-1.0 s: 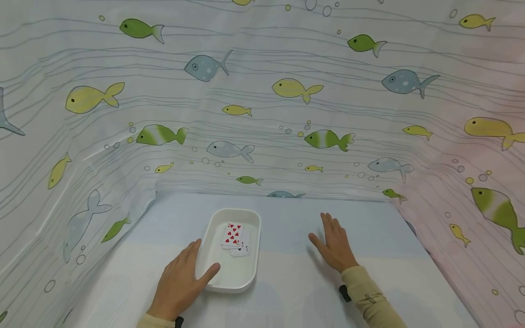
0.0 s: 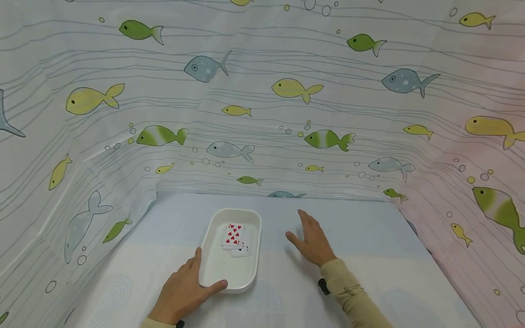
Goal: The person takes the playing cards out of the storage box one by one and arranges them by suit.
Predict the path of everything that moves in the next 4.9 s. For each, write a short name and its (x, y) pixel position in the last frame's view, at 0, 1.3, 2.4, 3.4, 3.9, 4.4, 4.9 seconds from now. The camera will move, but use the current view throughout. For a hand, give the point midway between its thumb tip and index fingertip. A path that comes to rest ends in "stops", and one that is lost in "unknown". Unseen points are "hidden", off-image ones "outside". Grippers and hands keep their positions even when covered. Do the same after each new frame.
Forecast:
nine of hearts playing card: (234, 234) (234, 234) (231, 234) (231, 235) (231, 235) (233, 232) (243, 228)
right hand: (288, 223) (238, 219) (228, 234) (227, 234) (227, 234) (229, 230) (238, 225)

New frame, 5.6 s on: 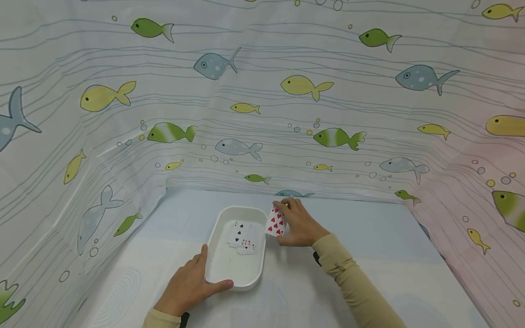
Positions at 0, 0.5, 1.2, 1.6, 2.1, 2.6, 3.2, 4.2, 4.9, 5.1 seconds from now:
nine of hearts playing card: (276, 222) (286, 233) (285, 243) (284, 243) (283, 244) (287, 240) stops
right hand: (270, 221) (280, 234) (278, 244) (278, 245) (278, 245) (275, 238) (268, 214) (239, 217) (235, 231) (235, 232)

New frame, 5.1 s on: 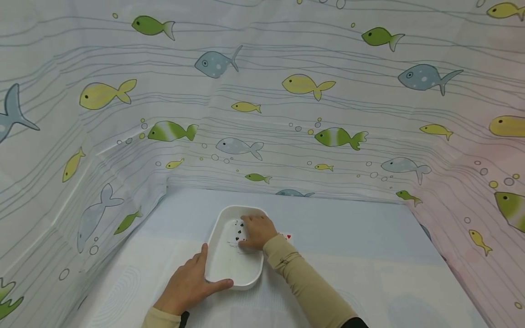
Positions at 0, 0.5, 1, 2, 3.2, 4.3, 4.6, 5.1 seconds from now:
three of spades playing card: (238, 232) (239, 232) (240, 233) (238, 233) (244, 229) (280, 227) (291, 233) (304, 243)
right hand: (235, 231) (235, 232) (236, 232) (234, 232) (239, 230) (275, 228) (286, 234) (300, 245)

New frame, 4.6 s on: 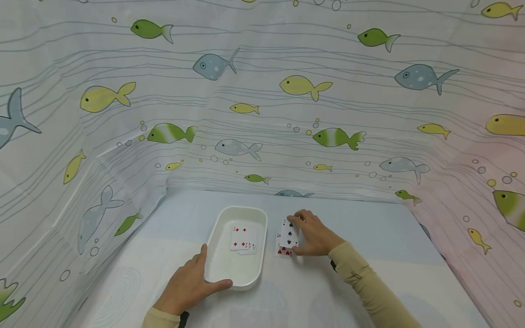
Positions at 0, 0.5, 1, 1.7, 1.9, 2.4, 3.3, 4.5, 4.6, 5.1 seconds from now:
three of spades playing card: (290, 233) (302, 242) stops
right hand: (285, 234) (299, 245) (301, 247) (301, 247) (299, 242) (285, 229) (244, 222) (231, 236) stops

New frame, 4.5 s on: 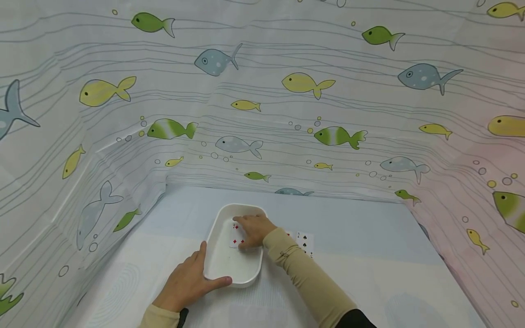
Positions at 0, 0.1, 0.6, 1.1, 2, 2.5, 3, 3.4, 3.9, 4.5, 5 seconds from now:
four of diamonds playing card: (238, 234) (238, 234) (238, 234) (238, 234) (237, 230) (238, 229) (242, 228) (250, 227) (268, 229) (294, 234) (316, 241)
right hand: (231, 233) (231, 234) (231, 234) (231, 233) (231, 229) (231, 229) (235, 228) (243, 228) (260, 228) (286, 234) (310, 241)

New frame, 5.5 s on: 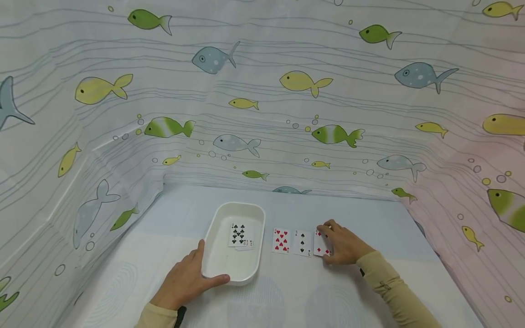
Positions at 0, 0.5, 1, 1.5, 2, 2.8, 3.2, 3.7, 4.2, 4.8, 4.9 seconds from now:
right hand: (316, 244) (318, 246) (313, 241) (291, 221) (263, 211) (235, 221) (229, 228) stops

